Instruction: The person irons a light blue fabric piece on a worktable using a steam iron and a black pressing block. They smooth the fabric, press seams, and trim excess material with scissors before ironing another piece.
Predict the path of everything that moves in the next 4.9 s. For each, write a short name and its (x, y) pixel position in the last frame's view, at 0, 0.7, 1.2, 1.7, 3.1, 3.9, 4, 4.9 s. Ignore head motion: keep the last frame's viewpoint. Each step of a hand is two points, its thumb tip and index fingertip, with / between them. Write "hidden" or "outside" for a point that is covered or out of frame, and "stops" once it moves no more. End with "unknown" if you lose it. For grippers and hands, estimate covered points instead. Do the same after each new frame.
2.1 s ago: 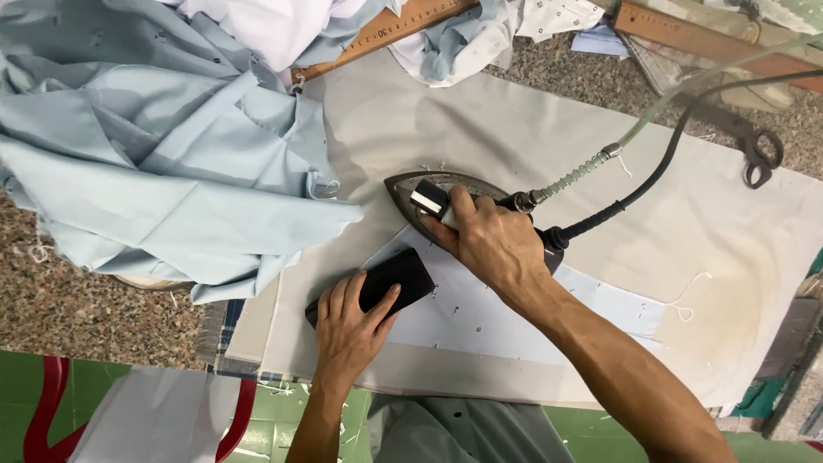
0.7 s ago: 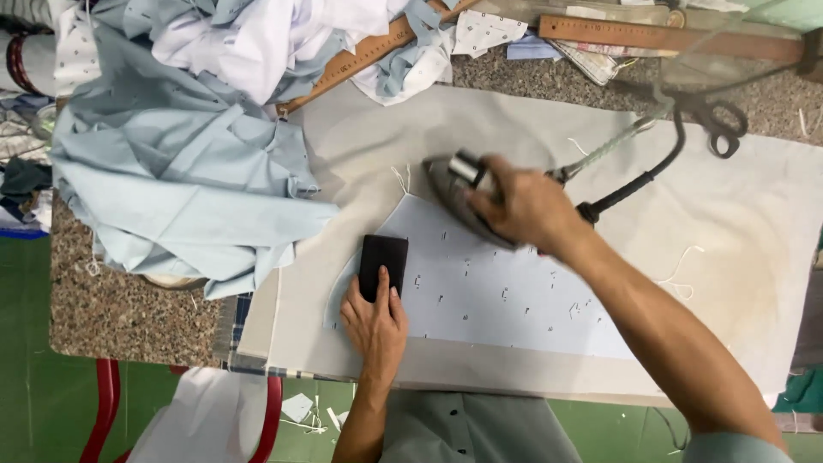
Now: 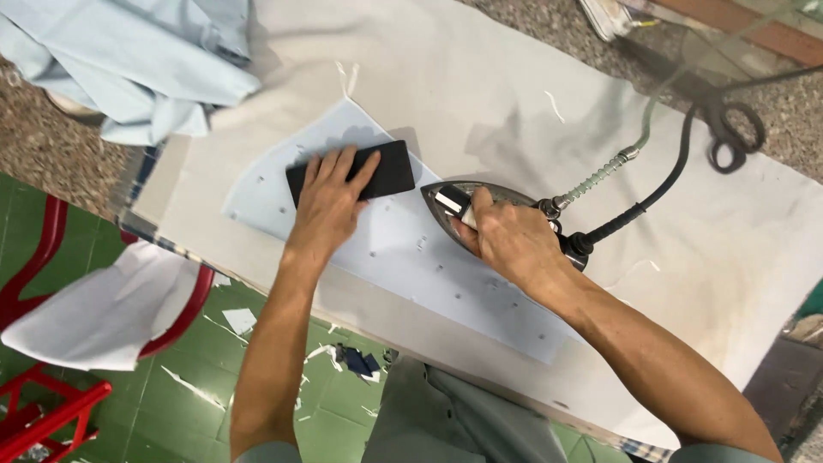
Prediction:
steam iron: (495, 224) (602, 294) (655, 337) (724, 373) (712, 362) (558, 357) (525, 331) (552, 320)
black pressing block: (352, 175) (455, 219) (500, 247) (578, 298) (560, 340) (375, 185) (402, 231) (427, 270)
left hand: (362, 201)/(380, 155) (441, 245)/(486, 209) (485, 271)/(531, 235) (552, 319)/(613, 291) (568, 370)/(587, 334) (373, 210)/(387, 176) (389, 256)/(418, 231) (413, 293)/(438, 276)
right hand: (455, 230)/(485, 216) (567, 294)/(586, 282) (616, 331)/(635, 322) (741, 371)/(786, 353) (712, 413)/(767, 387) (569, 348)/(604, 346) (532, 315)/(564, 314) (564, 297)/(576, 322)

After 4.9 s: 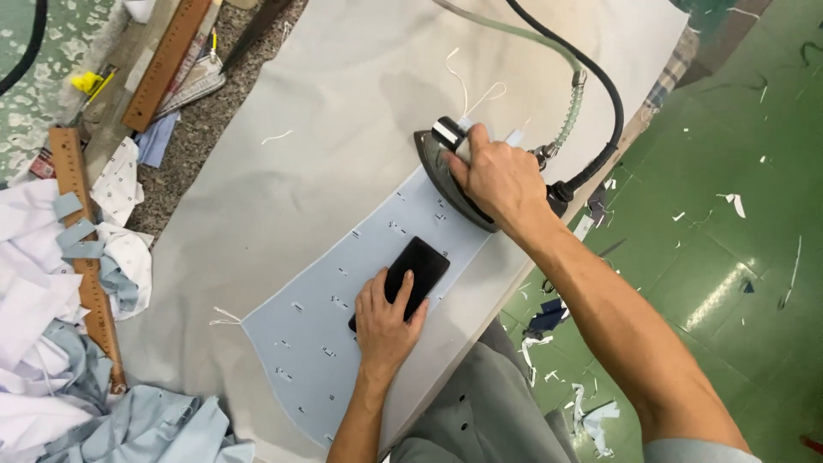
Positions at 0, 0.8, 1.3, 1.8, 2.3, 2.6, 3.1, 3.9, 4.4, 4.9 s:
steam iron: (469, 176) (523, 125) (540, 109) (542, 21) (539, 14) (506, 46) (355, 210) (375, 157) (413, 125) (512, 53)
black pressing block: (404, 282) (405, 282) (433, 261) (516, 170) (511, 186) (414, 301) (351, 316) (351, 314) (354, 304) (401, 223)
left hand: (425, 298)/(411, 273) (426, 297)/(409, 271) (452, 279)/(443, 250) (543, 177)/(534, 149) (528, 191)/(526, 160) (445, 298)/(418, 283) (373, 301)/(341, 308) (374, 300)/(340, 307) (384, 302)/(336, 304) (427, 233)/(401, 189)
right hand: (446, 162)/(478, 151) (488, 101)/(526, 99) (501, 96)/(534, 88) (514, 19)/outside outside (493, 48)/(482, 9) (391, 242)/(377, 212) (414, 214)/(409, 188) (441, 188)/(433, 163) (505, 62)/(512, 19)

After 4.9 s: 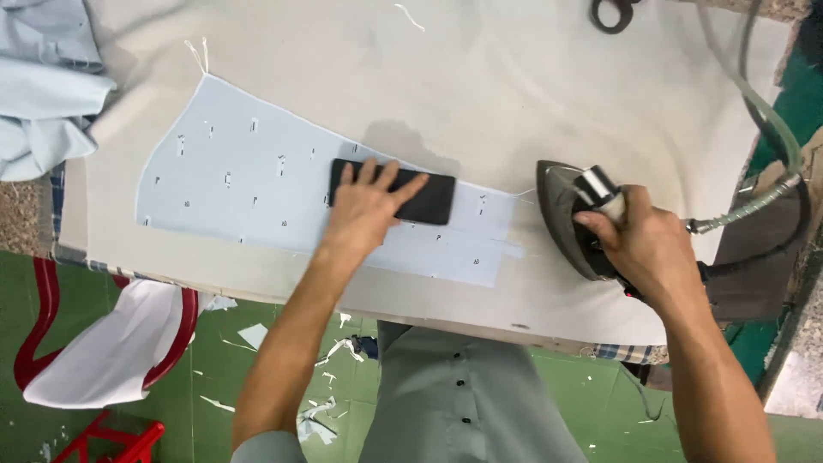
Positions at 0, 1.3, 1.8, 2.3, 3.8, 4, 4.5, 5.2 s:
steam iron: (594, 225) (418, 238) (210, 245) (347, 279) (639, 291) stops
black pressing block: (392, 193) (198, 203) (145, 213) (232, 238) (350, 242) (320, 224) (321, 113) (321, 113)
large black scissors: (612, 12) (612, 12) (612, 12) (612, 12) (612, 12) (612, 12) outside (298, 61)
left hand: (395, 222)/(423, 177) (217, 220)/(179, 189) (158, 229)/(130, 198) (237, 266)/(248, 220) (357, 267)/(362, 231) (335, 245)/(324, 211) (284, 226)/(247, 204) (161, 225)/(123, 215)
right hand: (583, 219)/(625, 204) (397, 244)/(419, 203) (169, 273)/(184, 234) (318, 301)/(342, 272) (612, 165)/(650, 138) (603, 70)/(601, 20) (575, 34)/outside (334, 90)/(349, 70)

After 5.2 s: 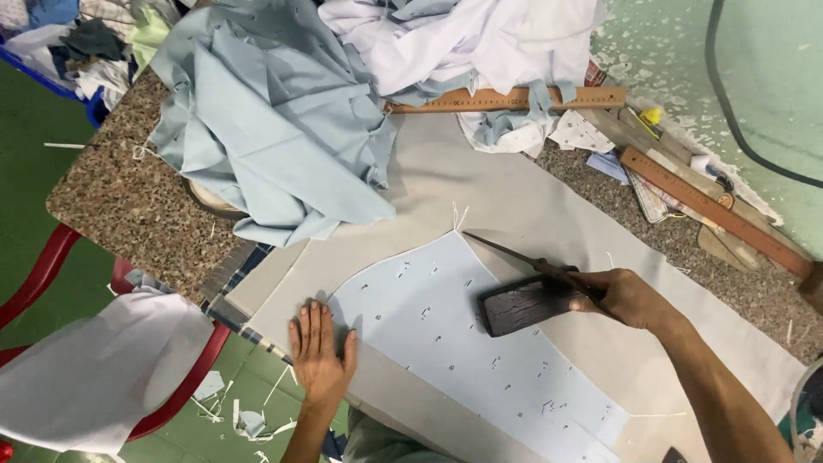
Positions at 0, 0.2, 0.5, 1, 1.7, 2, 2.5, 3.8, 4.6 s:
black pressing block: (534, 304) (534, 304) (534, 304) (534, 304) (551, 310) (622, 276) (657, 291) stops
large black scissors: (547, 269) (543, 266) (552, 267) (530, 255) (661, 371) (634, 457) outside outside outside
left hand: (352, 330)/(322, 307) (353, 330)/(325, 307) (352, 328)/(325, 306) (352, 328)/(325, 307) (522, 354)/(527, 321) (582, 305)/(588, 276) (364, 286)/(347, 267) (504, 462)/(516, 421) (525, 448)/(533, 449)
right hand: (569, 305)/(566, 283) (564, 301)/(558, 277) (578, 301)/(570, 280) (577, 286)/(555, 267) (631, 402)/(627, 385) outside outside outside outside

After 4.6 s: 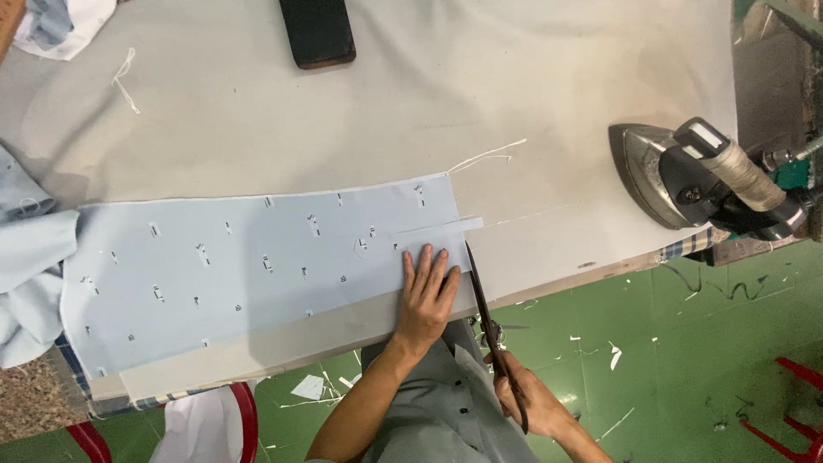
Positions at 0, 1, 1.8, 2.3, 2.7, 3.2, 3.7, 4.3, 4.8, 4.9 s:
large black scissors: (490, 329) (478, 296) (477, 278) (476, 262) (546, 249) (443, 363) (433, 353) (497, 330) (510, 84) (507, 82)
left hand: (451, 274)/(457, 270) (453, 275)/(457, 271) (452, 277)/(456, 274) (458, 279)/(457, 273) (391, 322)/(392, 316) (252, 328)/(238, 305) (258, 330)/(242, 304) (256, 322)/(239, 300) (237, 361)/(215, 354) (221, 367)/(197, 357)
right hand: (492, 378)/(481, 364) (476, 341)/(474, 340) (479, 325)/(468, 314) (479, 305)/(474, 314) (537, 297)/(526, 293) (437, 402)/(416, 391) (411, 391)/(406, 384) (460, 369)/(462, 342) (511, 154)/(514, 111) (479, 177)/(483, 145)

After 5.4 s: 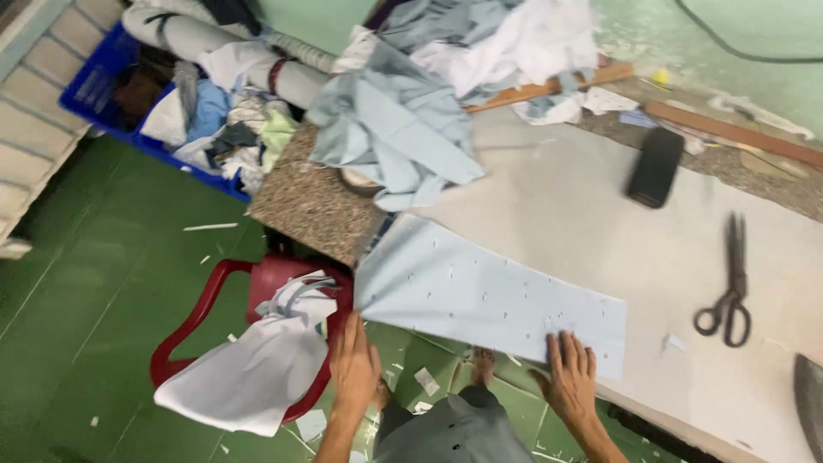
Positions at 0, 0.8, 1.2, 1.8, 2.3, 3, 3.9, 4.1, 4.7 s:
light blue patterned sleeve piece: (486, 298) (130, 421) (216, 383) hidden hidden hidden hidden hidden hidden
light blue sleeve piece: (411, 141) (411, 141) (411, 141) (411, 141) (411, 141) (411, 141) (562, 281) (552, 279) (560, 302)
left hand: (367, 345)/(359, 317) outside outside (370, 328)/(373, 314) (574, 277)/(574, 248) (525, 228)/(536, 199) (549, 285)/(551, 283) (541, 274)/(543, 266) (553, 227)/(554, 214)
right hand: (527, 372)/(553, 332) (215, 314)/(205, 315) (301, 346)/(298, 334) (535, 396)/(534, 381) (685, 282)/(713, 276) (751, 422)/(769, 423) (646, 400)/(663, 387) (617, 388)/(640, 360) (746, 380)/(740, 373)

